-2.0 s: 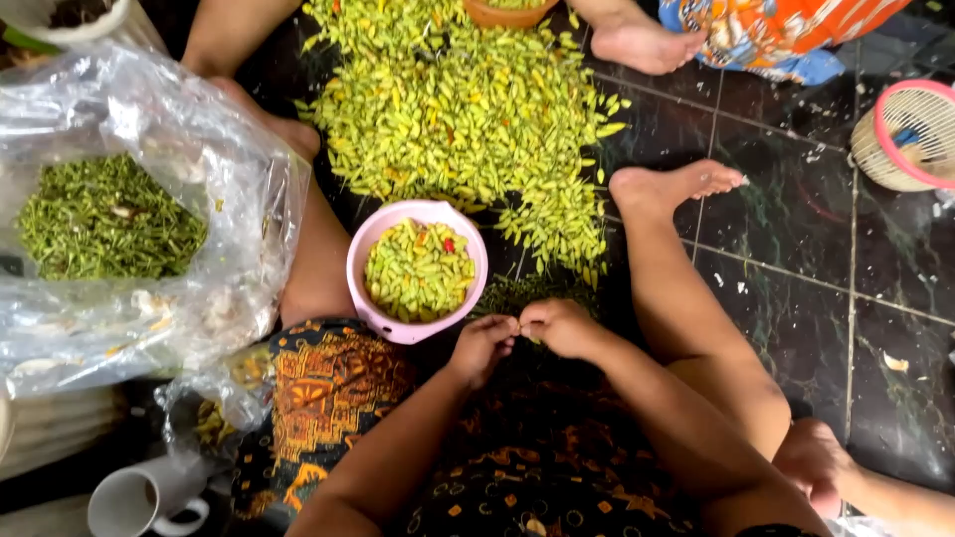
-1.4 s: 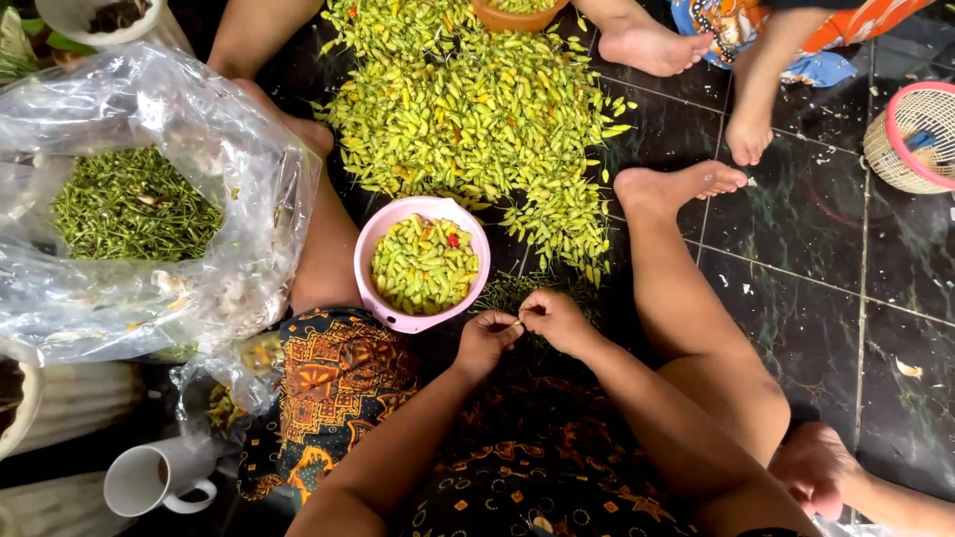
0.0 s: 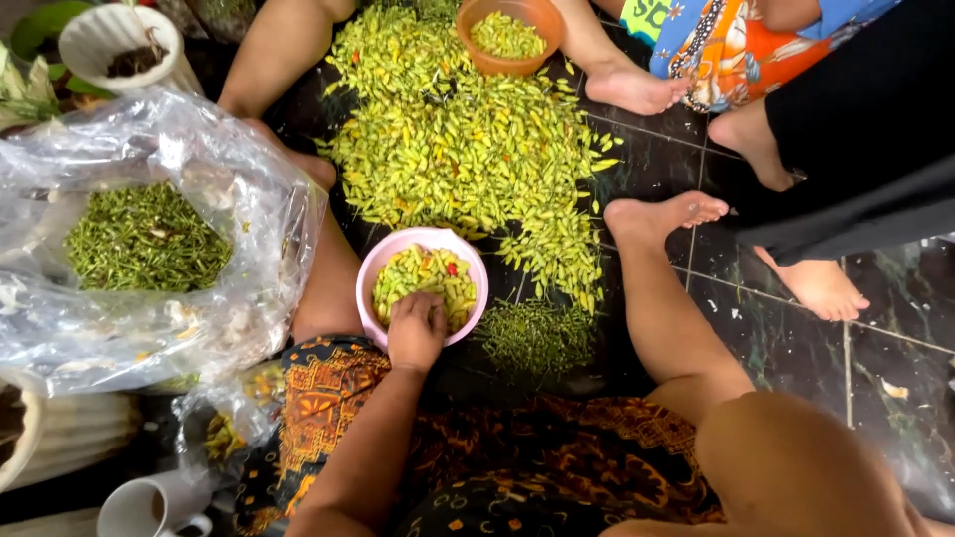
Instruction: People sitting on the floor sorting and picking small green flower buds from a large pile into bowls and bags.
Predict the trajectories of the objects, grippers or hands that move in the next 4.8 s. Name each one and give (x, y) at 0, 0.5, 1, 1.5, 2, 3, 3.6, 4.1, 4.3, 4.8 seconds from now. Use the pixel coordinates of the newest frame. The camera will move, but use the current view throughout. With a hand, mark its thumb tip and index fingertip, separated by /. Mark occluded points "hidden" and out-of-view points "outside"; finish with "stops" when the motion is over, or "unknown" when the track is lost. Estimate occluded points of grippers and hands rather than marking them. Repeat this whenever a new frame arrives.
left hand: (445, 306)/(444, 299) (454, 314)/(458, 307) (564, 384)/(570, 378) (556, 336)/(543, 325) (534, 359)/(533, 358) (499, 309)/(512, 337) (513, 337)/(512, 322) (519, 328)/(519, 314) (524, 329)/(532, 319) (525, 335)/(523, 327)
right hand: (726, 202)/(722, 215) (656, 266)/(676, 234) (596, 293)/(604, 291) (564, 309)/(568, 305) (542, 330)/(535, 324) (518, 336)/(520, 342) (588, 307)/(586, 311) (563, 329)/(553, 325) (593, 303)/(586, 295) (576, 302)/(580, 301)

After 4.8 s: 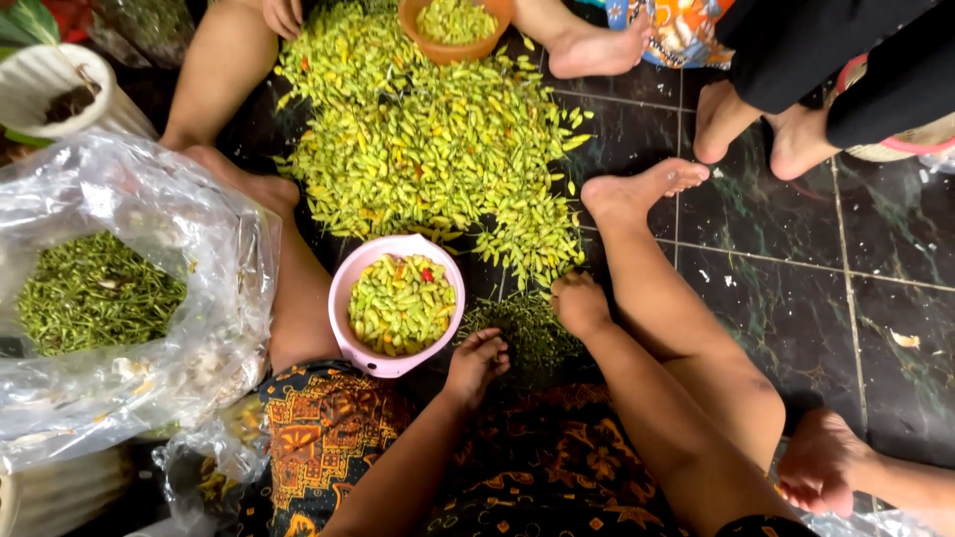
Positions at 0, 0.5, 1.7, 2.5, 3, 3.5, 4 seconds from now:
left hand: (499, 341)/(498, 332) (491, 336)/(489, 334) (511, 345)/(505, 341) (495, 334)/(496, 331) (484, 328)/(491, 327) (489, 332)/(494, 326) (488, 335)/(495, 329)
right hand: (551, 299)/(556, 297) (501, 342)/(503, 341) (505, 334)/(506, 331) (564, 285)/(565, 288) (519, 317)/(513, 315) (549, 295)/(546, 297) (566, 294)/(558, 286)

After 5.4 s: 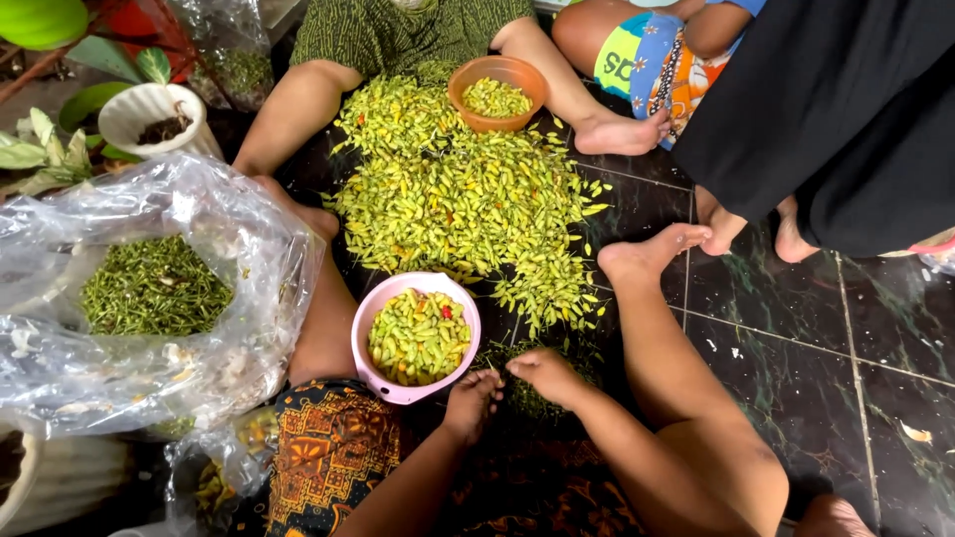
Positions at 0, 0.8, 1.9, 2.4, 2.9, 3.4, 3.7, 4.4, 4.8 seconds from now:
small clear plastic bag of discolored chilies: (219, 470) (219, 470) (219, 470) (219, 470) (215, 469) (186, 481) (304, 294) (345, 253) (350, 249)
left hand: (493, 378)/(496, 374) (506, 382)/(500, 377) (420, 334)/(394, 309) (192, 470)/(156, 473) (159, 455)/(181, 470) (71, 374)/(93, 349) (122, 168)/(143, 173) (278, 136)/(284, 160) (276, 161)/(286, 181)

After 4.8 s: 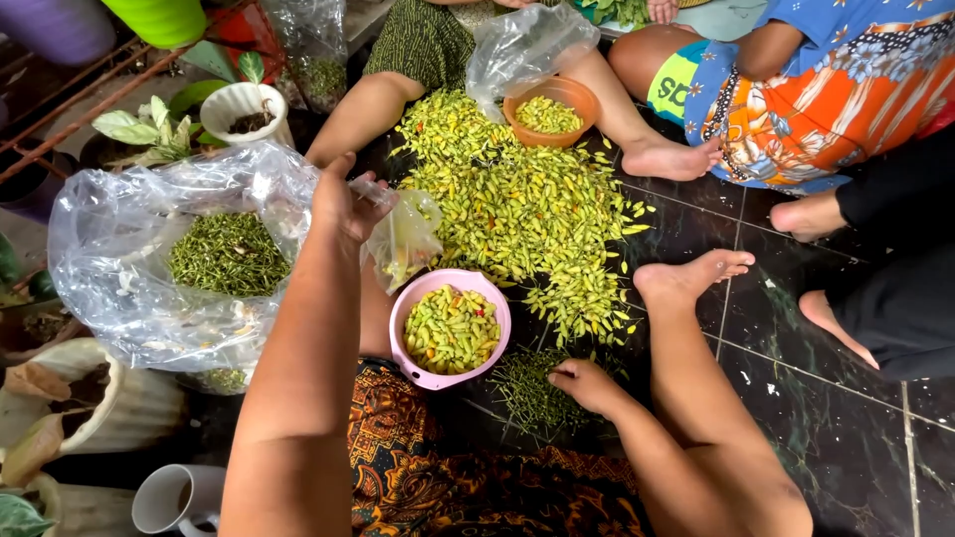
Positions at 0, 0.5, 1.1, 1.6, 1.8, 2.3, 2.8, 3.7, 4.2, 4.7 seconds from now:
small clear plastic bag of discolored chilies: (400, 236) (400, 252) (422, 246) (542, 361) (555, 378) (522, 390) (378, 399) (261, 416) stops
left hand: (347, 154)/(352, 174) (344, 204)/(353, 217) (386, 155)/(386, 162) (551, 289)/(552, 277) (555, 349)/(521, 326) (464, 366)/(477, 370) (295, 376)/(310, 362) (225, 417)/(165, 420) (522, 439)/(528, 419) (532, 429)/(538, 423)
right hand: (553, 377)/(554, 374) (551, 379)/(554, 378) (550, 360)/(554, 356) (560, 350)/(566, 335) (583, 337)/(577, 335) (556, 343)/(559, 352) (545, 355)/(524, 355) (553, 355)/(547, 355) (553, 383)/(555, 372) (554, 336)/(568, 331)

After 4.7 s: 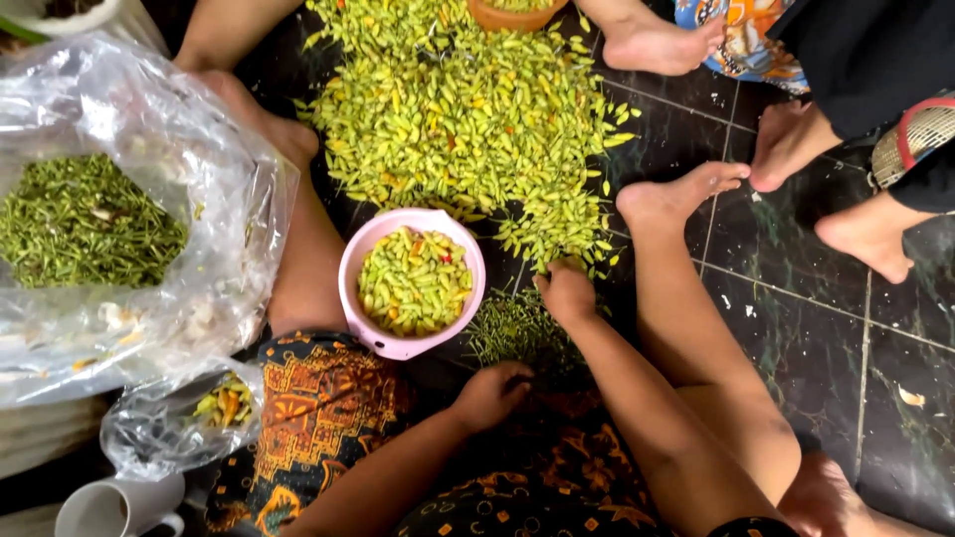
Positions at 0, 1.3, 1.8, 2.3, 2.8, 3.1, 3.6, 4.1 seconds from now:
left hand: (524, 387)/(529, 378) (495, 346)/(500, 341) (494, 345)/(497, 347) (510, 359)/(504, 352) (504, 356)/(508, 350) (499, 347)/(502, 338) (505, 347)/(498, 342) (499, 352)/(496, 349)
right hand: (539, 276)/(554, 267) (520, 364)/(512, 363) (601, 299)/(603, 301) (509, 338)/(507, 343) (570, 309)/(580, 301) (530, 327)/(527, 325) (511, 333)/(509, 340) (552, 293)/(554, 293)

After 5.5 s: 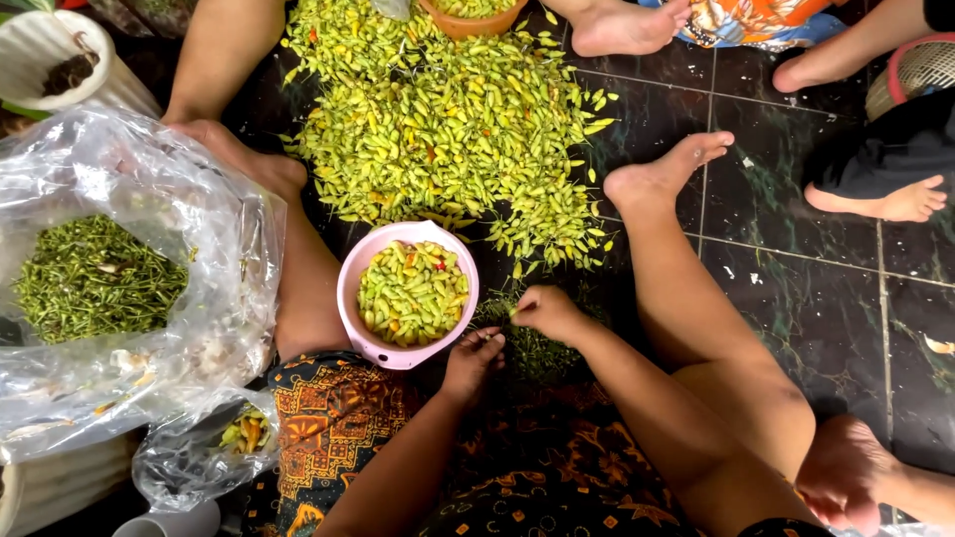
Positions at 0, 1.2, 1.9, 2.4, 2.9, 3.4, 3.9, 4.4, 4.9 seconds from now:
left hand: (504, 338)/(500, 333) (488, 341)/(490, 332) (496, 336)/(496, 343) (447, 306)/(436, 288) (509, 327)/(505, 329) (509, 334)/(502, 332) (504, 339)/(507, 336) (515, 338)/(513, 335) (501, 334)/(503, 332)
right hand: (513, 321)/(518, 309) (535, 290)/(534, 282) (511, 337)/(508, 338) (579, 273)/(590, 270) (511, 347)/(515, 337) (524, 327)/(526, 326) (551, 285)/(554, 282) (513, 317)/(517, 321) (594, 276)/(592, 277)

